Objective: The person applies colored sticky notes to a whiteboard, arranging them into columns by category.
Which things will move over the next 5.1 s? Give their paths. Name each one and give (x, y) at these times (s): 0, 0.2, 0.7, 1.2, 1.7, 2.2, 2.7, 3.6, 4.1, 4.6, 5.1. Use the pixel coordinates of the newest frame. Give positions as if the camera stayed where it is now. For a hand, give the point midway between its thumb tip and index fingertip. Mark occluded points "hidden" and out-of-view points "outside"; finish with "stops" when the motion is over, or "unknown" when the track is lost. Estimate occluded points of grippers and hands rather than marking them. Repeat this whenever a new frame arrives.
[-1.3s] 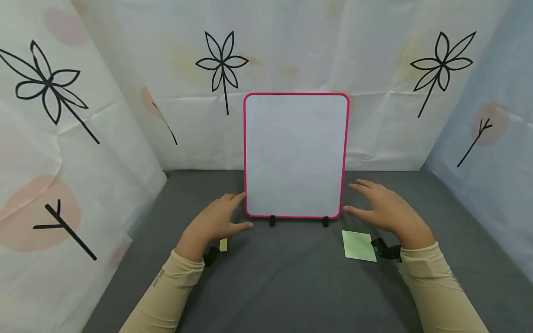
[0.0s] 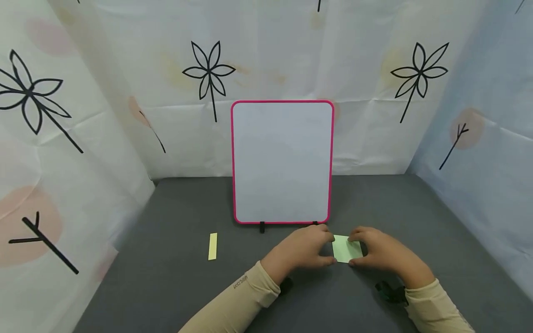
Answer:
left hand: (334, 253) (341, 255) (343, 261) (339, 262) (338, 257) (335, 259) (334, 260) (334, 259) (334, 258) stops

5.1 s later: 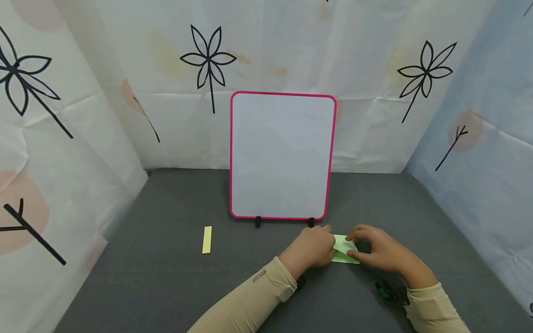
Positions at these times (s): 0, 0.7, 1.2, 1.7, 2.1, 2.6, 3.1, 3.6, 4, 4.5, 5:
left hand: (330, 253) (331, 251) (331, 253) (335, 260) (341, 267) (339, 269) (335, 266) stops

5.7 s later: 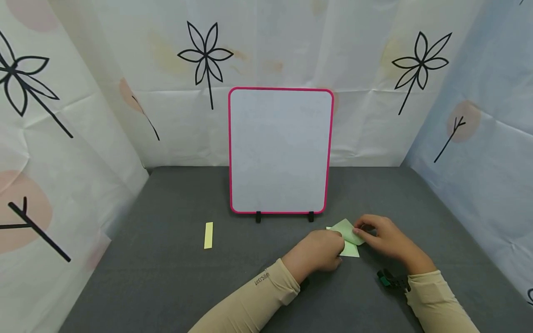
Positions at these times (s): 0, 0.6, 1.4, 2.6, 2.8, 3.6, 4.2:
light green square sticky note: (349, 232) (349, 230) (350, 229) (351, 226) (352, 225) stops
right hand: (353, 233) (355, 231) (356, 229) (361, 226) (363, 226) (365, 224) (367, 223)

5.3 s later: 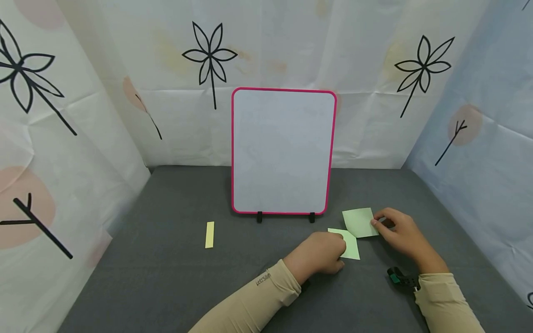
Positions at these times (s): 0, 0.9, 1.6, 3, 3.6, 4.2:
light green square sticky note: (360, 223) (362, 221) (367, 215) (338, 181) (310, 148) (318, 134)
left hand: (336, 264) (336, 264) (336, 264) (314, 210) (284, 176) (289, 176)
right hand: (373, 224) (375, 222) (379, 218) (348, 184) (322, 153) (331, 142)

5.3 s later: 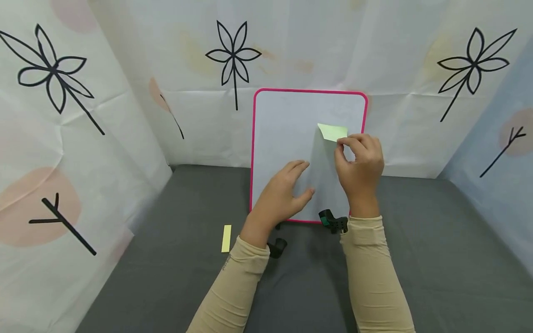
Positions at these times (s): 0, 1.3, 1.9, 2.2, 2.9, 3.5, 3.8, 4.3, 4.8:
light green square sticky note: (334, 133) (332, 142) stops
left hand: (310, 177) (306, 177) (315, 172) (317, 162) (321, 143) (319, 149) (317, 152) (315, 153) unknown
right hand: (341, 140) (329, 155) (327, 156) (325, 155) (325, 151) (323, 149) (322, 150) (320, 149) (329, 146)

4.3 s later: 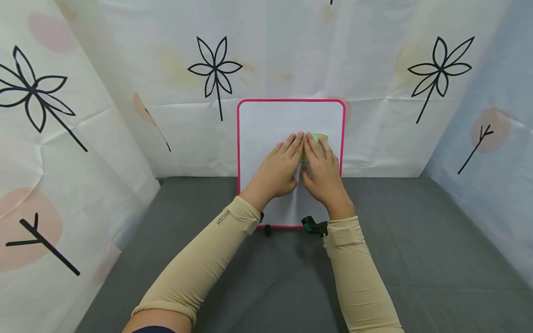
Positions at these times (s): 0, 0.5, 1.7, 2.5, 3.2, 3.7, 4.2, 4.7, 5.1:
right hand: (303, 154) (311, 151) (318, 155) (322, 149) (319, 149) (315, 152) (303, 162) (314, 175) (319, 183)

